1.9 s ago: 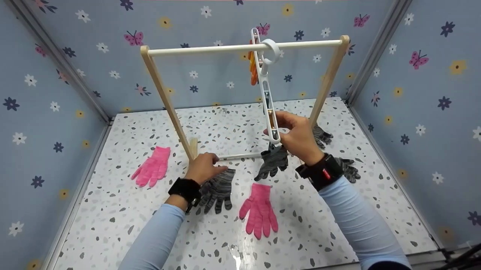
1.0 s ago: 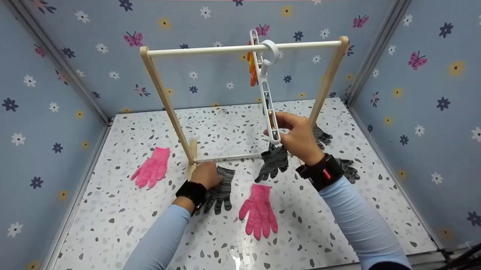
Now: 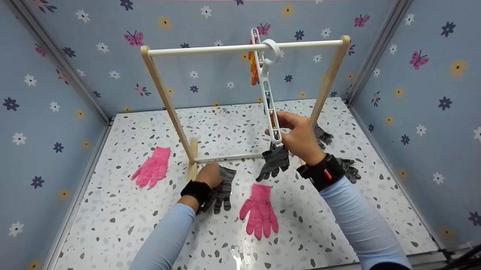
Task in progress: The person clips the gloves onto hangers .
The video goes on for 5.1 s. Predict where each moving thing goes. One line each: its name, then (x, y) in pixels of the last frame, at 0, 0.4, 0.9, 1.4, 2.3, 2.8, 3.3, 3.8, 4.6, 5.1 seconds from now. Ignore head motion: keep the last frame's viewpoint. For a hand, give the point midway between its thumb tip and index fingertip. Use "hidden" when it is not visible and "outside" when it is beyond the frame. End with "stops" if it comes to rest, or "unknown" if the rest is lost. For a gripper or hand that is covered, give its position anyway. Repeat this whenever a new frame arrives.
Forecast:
gray knit glove: (220, 189) (220, 189) (220, 189) (221, 188) (224, 186) (224, 183) (225, 178) (229, 171) (234, 161) (237, 157)
left hand: (214, 174) (214, 173) (213, 174) (212, 173) (216, 170) (216, 165) (218, 162) (223, 155) (226, 148) (229, 146)

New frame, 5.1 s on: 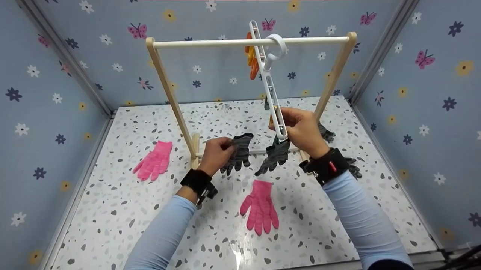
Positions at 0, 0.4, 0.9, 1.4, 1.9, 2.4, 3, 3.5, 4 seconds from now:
gray knit glove: (239, 153) (243, 152) (247, 150) (250, 150) (252, 149) (255, 148) (259, 148) stops
left hand: (231, 142) (235, 141) (238, 140) (241, 139) (243, 139) (245, 138) (250, 138) (252, 137) (253, 134)

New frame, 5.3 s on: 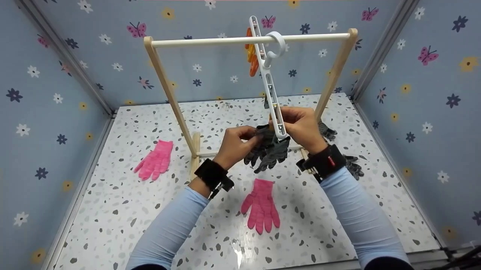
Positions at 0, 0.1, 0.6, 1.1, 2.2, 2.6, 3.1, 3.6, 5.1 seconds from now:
white plastic clip hanger: (267, 76) (267, 75) (267, 75) (268, 75) (267, 75) (267, 75) (266, 75) (264, 77) (249, 77)
gray knit glove: (261, 144) (261, 144) (265, 141) (240, 139) stops
left hand: (255, 132) (256, 132) (255, 126) (256, 112) (268, 97) (269, 97) (267, 98) (260, 98) (244, 102)
right hand: (266, 115) (267, 115) (270, 115) (273, 114) (276, 114) (275, 114) (279, 114) (283, 115) (266, 154)

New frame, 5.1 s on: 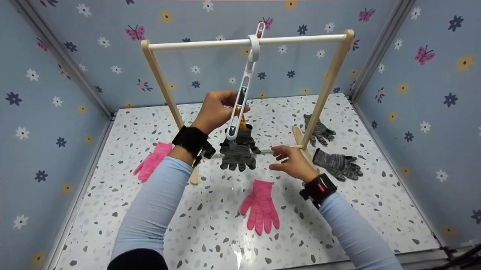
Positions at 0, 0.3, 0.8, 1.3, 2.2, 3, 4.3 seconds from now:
white plastic clip hanger: (247, 79) (243, 79) (234, 80) stops
left hand: (242, 104) (238, 103) (231, 104) stops
right hand: (265, 154) (262, 162) (260, 173) (259, 182) (258, 188) (260, 191) (266, 183)

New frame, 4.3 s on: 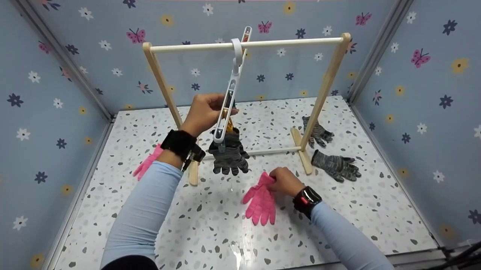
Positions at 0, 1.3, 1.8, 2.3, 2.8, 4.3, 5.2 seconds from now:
pink knit glove: (261, 200) (267, 177) (268, 171) (270, 167) (270, 160) (268, 142) (265, 139)
right hand: (266, 184) (268, 163) (266, 157) (267, 154) (268, 148) (266, 129) (263, 126)

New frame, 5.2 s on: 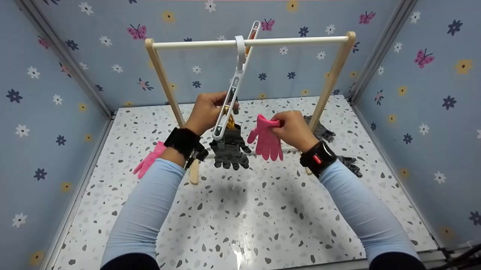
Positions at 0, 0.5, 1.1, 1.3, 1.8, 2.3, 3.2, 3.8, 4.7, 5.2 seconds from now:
pink knit glove: (267, 138) (265, 138) (261, 138) (258, 137) (256, 136) (253, 135) (250, 132) (250, 130) (254, 128) (253, 126)
right hand: (265, 125) (261, 124) (257, 123) (253, 123) (250, 120) (247, 118) (240, 115) (240, 112) (243, 111) (253, 105)

